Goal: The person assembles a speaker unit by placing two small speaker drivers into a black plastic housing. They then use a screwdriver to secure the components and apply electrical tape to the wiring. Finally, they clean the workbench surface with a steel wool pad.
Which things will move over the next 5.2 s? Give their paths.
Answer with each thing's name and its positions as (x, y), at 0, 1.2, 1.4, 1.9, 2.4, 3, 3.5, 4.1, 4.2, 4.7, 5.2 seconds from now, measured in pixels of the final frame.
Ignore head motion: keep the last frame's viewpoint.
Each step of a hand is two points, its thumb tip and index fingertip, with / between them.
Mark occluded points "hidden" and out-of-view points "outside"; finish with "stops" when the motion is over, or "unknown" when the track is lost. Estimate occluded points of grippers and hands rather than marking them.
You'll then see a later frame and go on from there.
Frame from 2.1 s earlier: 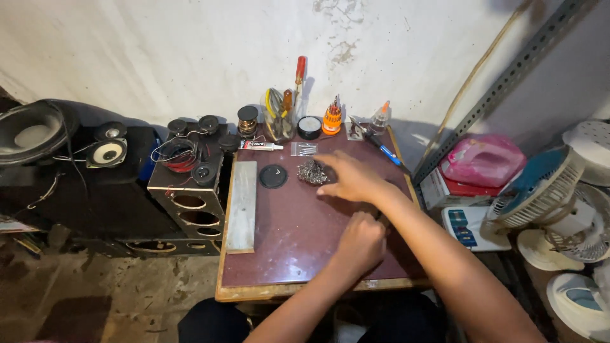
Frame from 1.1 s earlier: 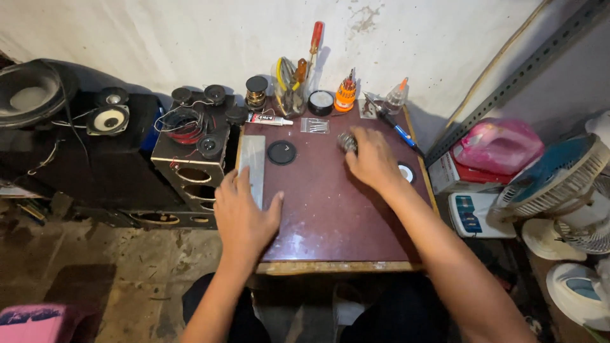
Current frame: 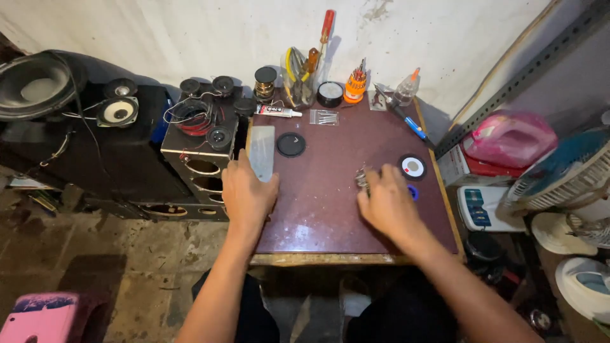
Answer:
steel wool pad: (363, 180) (260, 197) (366, 150) (285, 232) (246, 272) (325, 263) (361, 180) (271, 180) (265, 143) (267, 242) (362, 112)
grey rectangular slab: (260, 167) (222, 162) (224, 165) (232, 163) (235, 165) (260, 184) (248, 183) (215, 176) (207, 179) (225, 178) (261, 185)
left hand: (275, 178)/(244, 154) (237, 184)/(185, 144) (239, 186)/(189, 146) (247, 179)/(194, 139) (251, 182)/(198, 138) (271, 198)/(234, 162) (262, 195)/(221, 160) (232, 190)/(178, 152) (226, 193)/(168, 155) (241, 190)/(188, 153) (273, 199)/(235, 163)
right hand: (363, 192)/(366, 174) (267, 209)/(269, 198) (362, 164)/(366, 149) (294, 243)/(291, 223) (254, 274)/(249, 251) (324, 277)/(329, 270) (350, 193)/(357, 171) (265, 182)/(274, 185) (264, 151)/(265, 141) (262, 252)/(262, 233) (359, 122)/(367, 108)

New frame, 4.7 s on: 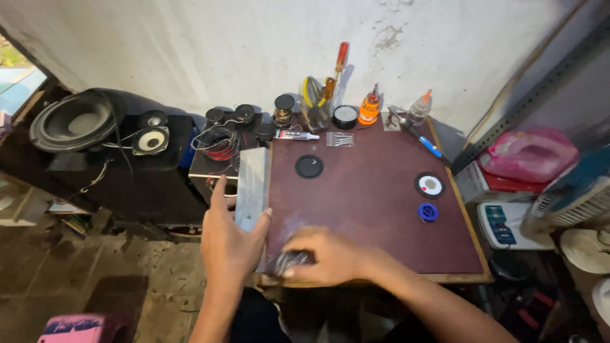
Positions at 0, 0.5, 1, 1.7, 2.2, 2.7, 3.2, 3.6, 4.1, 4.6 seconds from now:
steel wool pad: (292, 261) (377, 132) (378, 138) stops
grey rectangular slab: (252, 200) (282, 206) (281, 203) (284, 208) stops
small blue plastic spool: (428, 212) (428, 212) (428, 212) (396, 206) (364, 156) (360, 154) stops
black ring-shaped speaker housing: (429, 185) (429, 185) (429, 185) (429, 185) (429, 185) (431, 183) (421, 185) (364, 171) (365, 176) (364, 176)
white disc with red mark: (429, 185) (429, 185) (429, 185) (429, 185) (429, 185) (431, 184) (421, 184) (363, 171) (364, 177) (364, 176)
left hand: (267, 211)/(218, 178) (295, 219)/(258, 185) (298, 214)/(259, 183) (331, 222)/(319, 199) (364, 241)/(361, 221) (363, 242)/(361, 220) (363, 242)/(362, 221) (356, 179)/(350, 164) (353, 178)/(349, 169) (353, 179)/(352, 173)
right hand: (288, 271)/(286, 253) (374, 142)/(382, 129) (430, 172)/(427, 163) (389, 214)/(396, 199) (360, 164)/(370, 149) (423, 189)/(438, 168) (417, 189)/(421, 173) (370, 175)/(372, 152) (368, 178)/(374, 161) (367, 185)/(371, 184)

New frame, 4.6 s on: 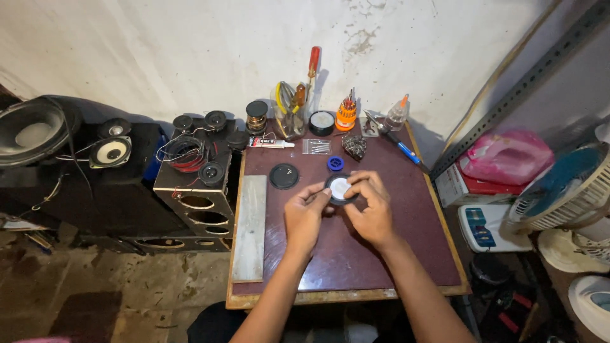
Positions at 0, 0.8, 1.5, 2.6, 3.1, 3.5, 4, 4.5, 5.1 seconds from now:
black ring-shaped speaker housing: (339, 189) (347, 196) (349, 198) (334, 191) stops
left hand: (328, 191)/(328, 185) (336, 194)/(335, 192) (336, 194)/(337, 192) (332, 194)/(334, 193) (333, 194)/(337, 193) (337, 195)/(342, 194) (334, 191)/(336, 196) (333, 189)/(339, 197) (329, 188)/(334, 201)
right hand: (344, 197)/(347, 197) (342, 193)/(344, 189) (343, 192)/(345, 191) (343, 191)/(340, 181) (341, 195)/(336, 186) (344, 194)/(335, 188) (342, 195)/(333, 189) (345, 192)/(339, 189) (336, 194)/(333, 192)

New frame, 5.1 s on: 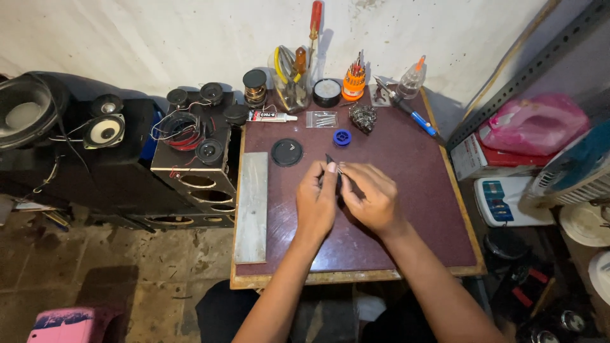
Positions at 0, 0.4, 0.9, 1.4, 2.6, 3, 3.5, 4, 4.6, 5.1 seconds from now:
right hand: (341, 172)/(336, 169) (352, 168)/(348, 166) (347, 170)/(342, 168) (341, 173)/(338, 171) (351, 168)/(348, 166) (340, 177)/(336, 174) (344, 174)/(340, 170) (342, 178)/(336, 174) (341, 177)/(333, 175) (348, 174)/(341, 170)

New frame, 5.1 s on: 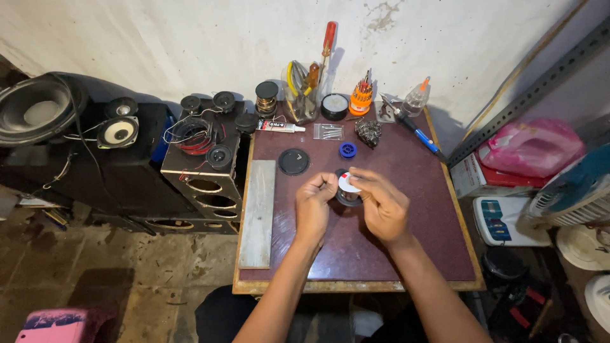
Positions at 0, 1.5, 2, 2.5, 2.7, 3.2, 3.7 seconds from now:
black ring-shaped speaker housing: (347, 190) (341, 172) (350, 177) (354, 178) (353, 181) (354, 190) (356, 180)
white disc with red mark: (349, 183) (398, 179) (409, 193) (424, 214) stops
left hand: (333, 174)/(339, 182) (326, 174)/(336, 175) (335, 176)/(338, 175) (337, 179)/(339, 175) (337, 179)/(339, 174) (346, 181)/(349, 181) (342, 181)/(347, 181)
right hand: (353, 184)/(347, 181) (411, 172)/(411, 162) (402, 201)/(405, 196) (353, 187)/(353, 184) (362, 176)/(364, 166) (362, 174)/(355, 170) (357, 181)/(354, 174)

